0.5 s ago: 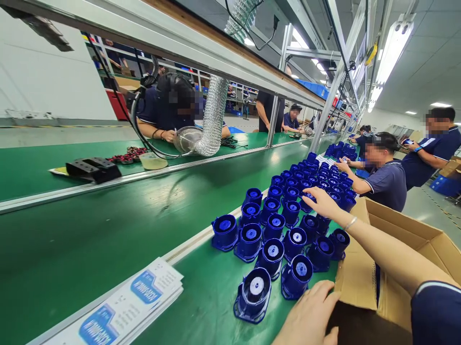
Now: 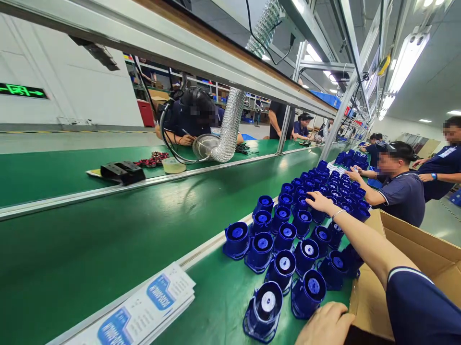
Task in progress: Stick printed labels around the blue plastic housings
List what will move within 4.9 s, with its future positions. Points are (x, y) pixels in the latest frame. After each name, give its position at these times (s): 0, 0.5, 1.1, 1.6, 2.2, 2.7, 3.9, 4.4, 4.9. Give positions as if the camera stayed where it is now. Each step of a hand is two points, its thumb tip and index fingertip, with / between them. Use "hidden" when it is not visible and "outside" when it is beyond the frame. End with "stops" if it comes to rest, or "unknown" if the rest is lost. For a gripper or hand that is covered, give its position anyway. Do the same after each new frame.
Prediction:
strip of printed labels: (133, 314) (133, 314) (133, 314) (133, 314) outside outside hidden hidden hidden
left hand: (350, 335)/(355, 320) outside/(356, 322) outside outside unknown
right hand: (307, 202)/(309, 196) (314, 206)/(313, 203) (258, 323)/(247, 304) outside outside outside outside outside outside

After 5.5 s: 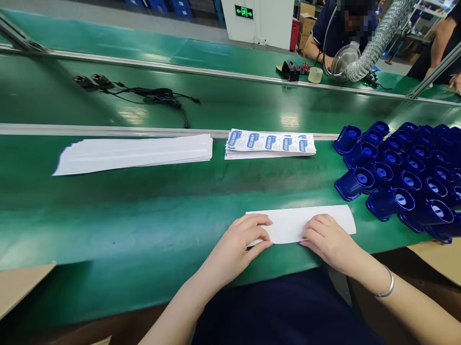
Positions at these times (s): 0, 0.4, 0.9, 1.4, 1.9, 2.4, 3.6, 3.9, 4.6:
strip of printed labels: (295, 224) (295, 221) (293, 219) (293, 220) (292, 221) (292, 220) (285, 216) stops
left hand: (269, 241)/(267, 247) (268, 237)/(268, 246) (273, 233)/(269, 244) (271, 231)/(267, 245) (267, 233)/(264, 245) (268, 229)/(262, 239) (258, 226)/(248, 236) stops
right hand: (303, 240)/(305, 241) (299, 238)/(301, 240) (298, 228)/(303, 231) (296, 230)/(303, 235) (308, 233)/(313, 235) (315, 233)/(316, 228) (312, 224)/(319, 231) (316, 225)/(320, 227) (327, 222)/(331, 219)

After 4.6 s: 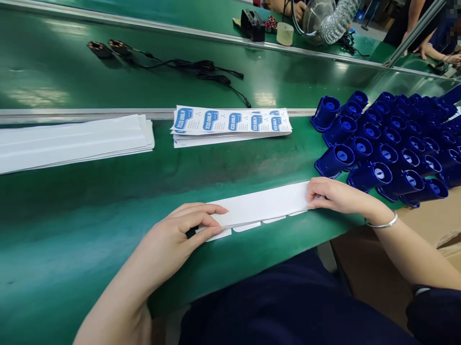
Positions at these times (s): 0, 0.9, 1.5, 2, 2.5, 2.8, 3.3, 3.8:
strip of printed labels: (259, 208) (277, 200) (276, 195) (268, 194) (269, 193) (257, 189) (244, 178) (267, 179)
blue and white printed label: hidden hidden hidden hidden hidden hidden (157, 195) (184, 193)
left hand: (226, 225)/(218, 235) (233, 226)/(226, 235) (227, 204)/(224, 215) (226, 201)/(203, 213) (225, 200)/(208, 208) (171, 189)/(196, 173) (161, 197)/(141, 146) (192, 203)/(173, 153)
right hand: (308, 208)/(312, 204) (310, 200)/(315, 201) (306, 185)/(313, 190) (306, 180)/(311, 185) (307, 184)/(310, 186) (294, 178)/(301, 185) (294, 127)/(293, 135) (188, 184)/(188, 180)

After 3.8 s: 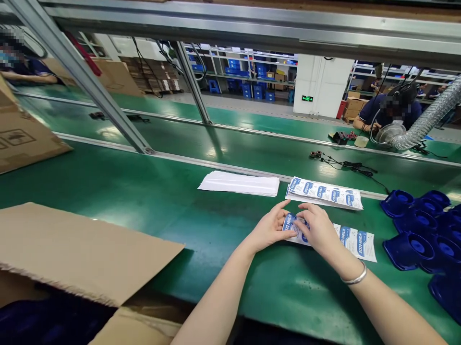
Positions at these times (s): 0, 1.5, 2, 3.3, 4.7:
strip of printed labels: (339, 239) (313, 212) stops
blue plastic housing: (407, 251) (344, 220) (313, 221) (322, 222) (326, 225)
blue and white printed label: (292, 226) (360, 207) (353, 227) (360, 270) (350, 232)
left hand: (299, 234)/(294, 201) (325, 203)/(352, 215) (305, 202)/(324, 209) (319, 210)/(321, 205) (332, 221)/(327, 209)
right hand: (294, 222)/(294, 219) (340, 238)/(363, 215) (357, 223)/(362, 222) (363, 288)/(364, 276) (345, 232)/(353, 234)

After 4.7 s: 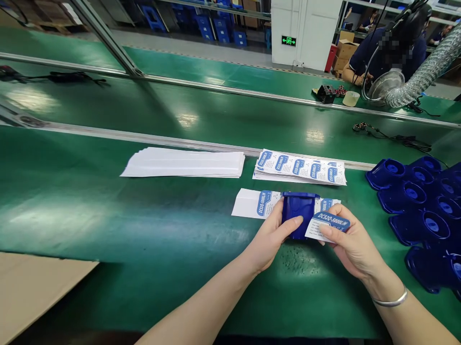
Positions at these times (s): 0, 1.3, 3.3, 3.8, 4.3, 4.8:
blue and white printed label: (326, 227) (322, 226) (321, 228) (323, 221) (316, 222) (313, 223)
left hand: (303, 215)/(301, 195) (303, 215)/(299, 194) (301, 214)/(296, 194) (313, 235)/(290, 192) (309, 228)/(287, 193) (307, 229)/(296, 202)
right hand: (320, 230)/(331, 227) (314, 228)/(321, 224) (314, 229)/(318, 223) (327, 214)/(323, 214) (328, 214)/(318, 215) (329, 216)/(318, 216)

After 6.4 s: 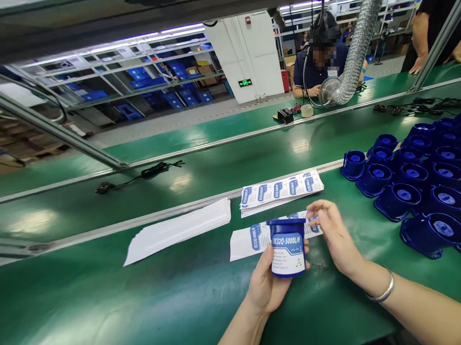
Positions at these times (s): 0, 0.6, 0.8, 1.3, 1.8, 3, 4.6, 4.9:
blue plastic housing: (287, 247) (305, 273) (301, 272) (306, 260) (310, 258) (312, 245) (164, 270) (125, 298)
blue and white printed label: (287, 253) (302, 281) (300, 282) (303, 270) (307, 265) (309, 251) hidden hidden
left hand: (272, 243)/(292, 233) (297, 247)/(316, 254) (302, 252)/(317, 248) (325, 275)/(316, 249) (299, 238)/(312, 244) (297, 238)/(307, 235) (175, 267)/(140, 264) (137, 290)/(76, 304)

